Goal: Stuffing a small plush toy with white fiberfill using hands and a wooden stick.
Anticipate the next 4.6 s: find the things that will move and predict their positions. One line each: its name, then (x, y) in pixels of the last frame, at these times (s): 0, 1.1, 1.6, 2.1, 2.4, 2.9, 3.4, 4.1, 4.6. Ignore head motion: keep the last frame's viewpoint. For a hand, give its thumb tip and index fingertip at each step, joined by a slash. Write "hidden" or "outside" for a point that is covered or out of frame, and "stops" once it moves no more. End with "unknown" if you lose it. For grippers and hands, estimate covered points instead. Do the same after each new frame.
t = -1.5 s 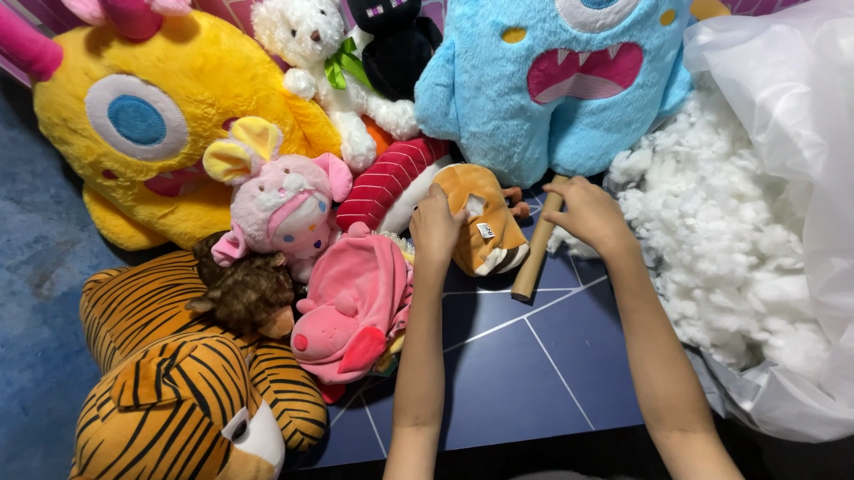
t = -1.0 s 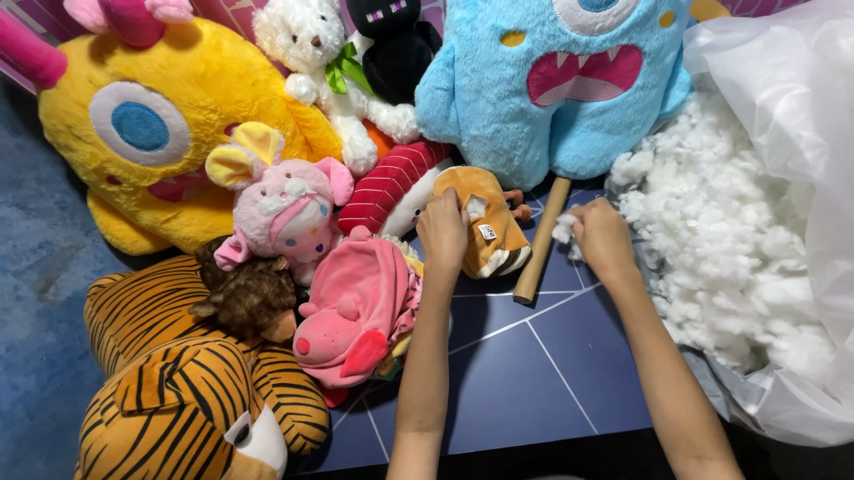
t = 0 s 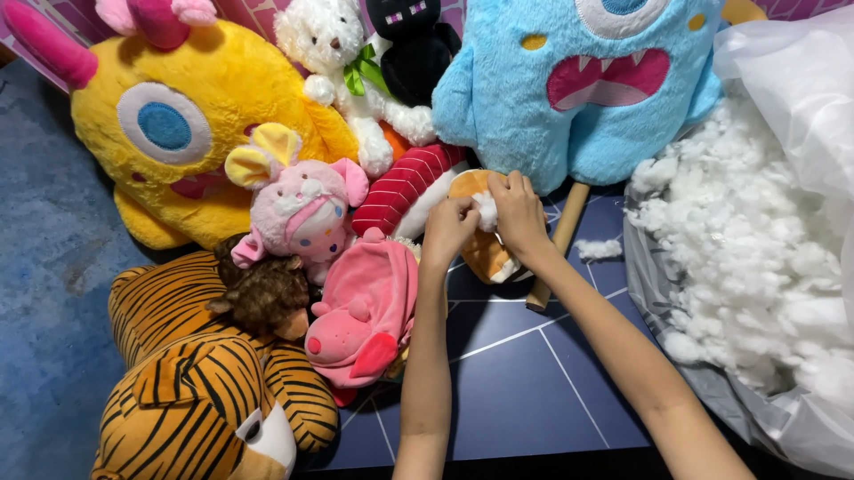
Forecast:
small white fiberfill tuft: (599, 249) (599, 249) (599, 249) (599, 249) (599, 249) (599, 249) (599, 249) (582, 246) (485, 203)
left hand: (471, 216)/(478, 217) (478, 217)/(468, 196) (482, 213)/(481, 198) (480, 217)/(466, 202) (486, 221)/(471, 202) (486, 205)/(467, 198) (485, 208)/(470, 202) (489, 213)/(477, 209) (476, 213)/(473, 211)
right hand: (504, 202)/(498, 197) (497, 215)/(493, 185) (503, 209)/(497, 185) (494, 215)/(494, 206) (500, 211)/(501, 194) (496, 219)/(497, 191) (496, 207)/(502, 199) (593, 243)/(593, 243) (494, 211)/(501, 215)

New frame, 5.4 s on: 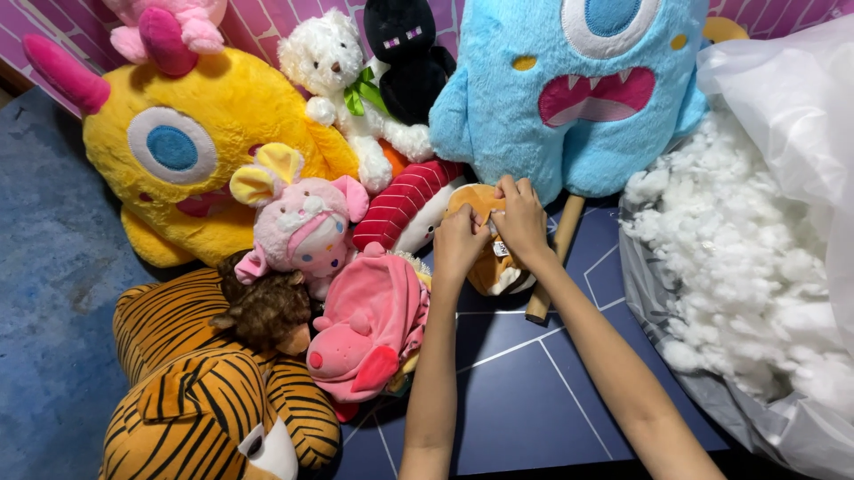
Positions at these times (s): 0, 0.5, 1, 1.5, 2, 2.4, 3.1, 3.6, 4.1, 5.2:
right hand: (495, 213)/(502, 199) (502, 211)/(499, 198) (494, 215)/(505, 201) (499, 207)/(503, 201) (501, 226)/(509, 206) (618, 211)/(637, 175) (593, 238)/(589, 235) (615, 227)/(592, 202) (633, 245)/(622, 233) (573, 272)/(584, 224)

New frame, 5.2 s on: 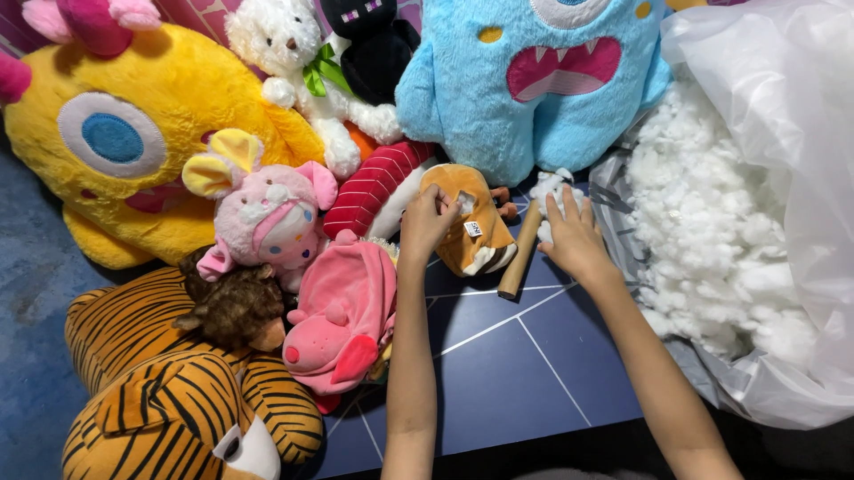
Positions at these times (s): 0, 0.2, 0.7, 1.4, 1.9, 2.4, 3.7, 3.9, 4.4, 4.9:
large white fiberfill wad: (552, 203) (560, 200) (568, 189) (466, 176) (463, 177) (465, 181) (463, 183) (463, 186) (464, 201) (473, 202)
left hand: (456, 207)/(447, 209) (456, 207)/(448, 209) (455, 201)/(448, 204) (448, 207)/(437, 193) (454, 211)/(443, 191) (455, 206)/(452, 200) (450, 210)/(457, 209) (452, 210)/(455, 208) (449, 206)/(451, 199) (453, 208)/(460, 202)
right hand: (543, 247)/(552, 199) (558, 238)/(552, 212) (570, 207)/(579, 185) (474, 203)/(473, 192) (484, 198)/(481, 169) (484, 212)/(483, 182) (468, 184)/(476, 168) (484, 200)/(473, 157) (476, 206)/(468, 208) (481, 201)/(470, 181)

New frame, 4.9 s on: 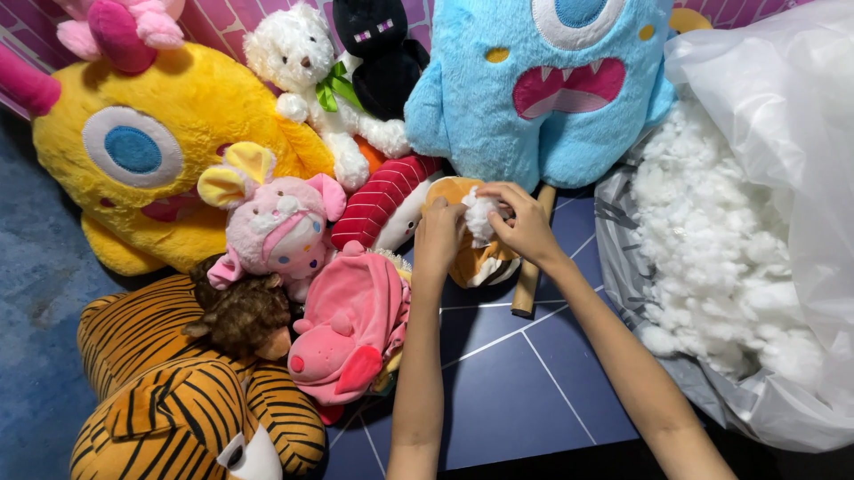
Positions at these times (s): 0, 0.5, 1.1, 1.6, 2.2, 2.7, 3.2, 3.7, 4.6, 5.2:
brown tube-shaped stick: (535, 251) (535, 251) (535, 251) (535, 251) (535, 251) (535, 251) (540, 248) (596, 229) (508, 258) (524, 261)
large white fiberfill wad: (480, 216) (472, 224) (471, 218) (473, 216) (474, 217) (476, 213) (482, 216) (485, 213) (467, 208) (464, 204)
left hand: (460, 222)/(467, 216) (458, 221)/(459, 205) (456, 223)/(464, 225) (455, 221)/(461, 218) (458, 224)/(466, 204) (457, 220)/(466, 210) (454, 221)/(467, 211) (458, 214)/(471, 202) (462, 228)/(459, 198) (455, 218)/(458, 197)
right hand: (489, 215)/(477, 196) (478, 221)/(472, 217) (477, 192)/(477, 194) (486, 210)/(478, 198) (482, 199)/(483, 188) (485, 206)/(480, 184) (544, 291)/(526, 265) (609, 218)/(605, 246) (494, 264)/(497, 278) (520, 276)/(509, 257)

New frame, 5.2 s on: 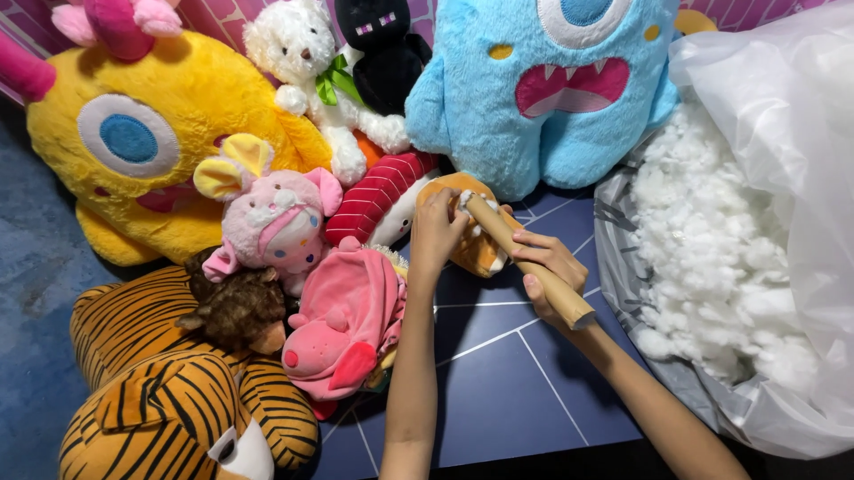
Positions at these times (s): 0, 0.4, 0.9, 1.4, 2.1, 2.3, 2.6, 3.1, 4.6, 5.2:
brown tube-shaped stick: (527, 259) (539, 274) (520, 265) (545, 269) (530, 241) (529, 247) stops
large white fiberfill wad: (468, 200) (478, 215) hidden hidden hidden hidden hidden hidden hidden hidden
left hand: (457, 215)/(460, 194) (463, 221)/(464, 222) (474, 236)/(473, 242) (464, 223)/(463, 223) (452, 223)/(458, 224) (449, 225)/(458, 225) (453, 232)/(457, 226) (455, 237)/(451, 221) (453, 228)/(449, 225) (451, 225)/(444, 223)
right hand: (523, 273)/(512, 255) (532, 284)/(521, 266) (503, 257)/(496, 249) (547, 277)/(534, 261) (520, 260)/(515, 243) (533, 268)/(517, 244) (515, 237)/(512, 227) (468, 224)/(467, 215) (485, 204)/(480, 193) (466, 218)/(468, 179)

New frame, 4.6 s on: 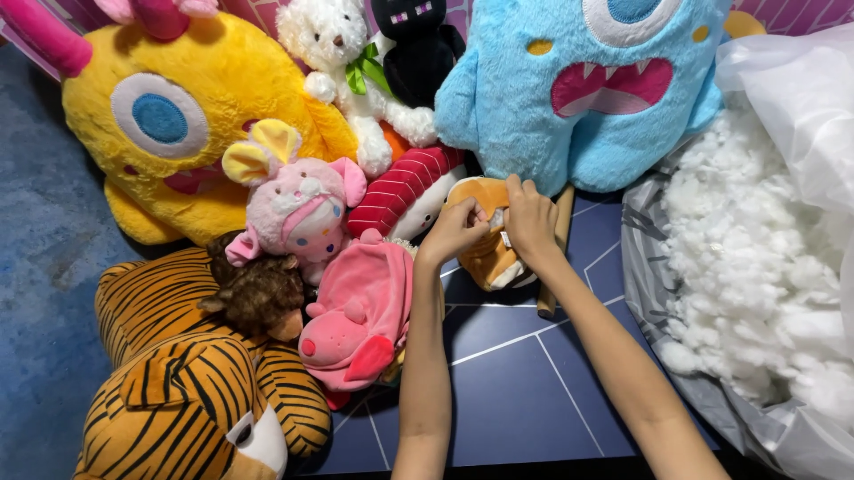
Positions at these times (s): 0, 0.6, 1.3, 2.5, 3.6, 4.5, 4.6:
small orange and white plush toy: (488, 233) (494, 233) (487, 237) (498, 236) (506, 239) (508, 233) (508, 232)
brown tube-shaped stick: (556, 249) (556, 249) (556, 249) (556, 249) (583, 260) (536, 281) (541, 280)
left hand: (485, 227)/(481, 223) (483, 224)/(476, 221) (484, 238)/(478, 235) (483, 223)/(473, 200) (486, 216)/(480, 217) (490, 239)/(484, 235) (489, 233)/(483, 231)
right hand: (519, 204)/(514, 193) (499, 218)/(504, 179) (512, 205)/(500, 187) (583, 267)/(556, 252) (581, 257)/(570, 251) (517, 278)/(516, 269) (524, 280)/(520, 271)

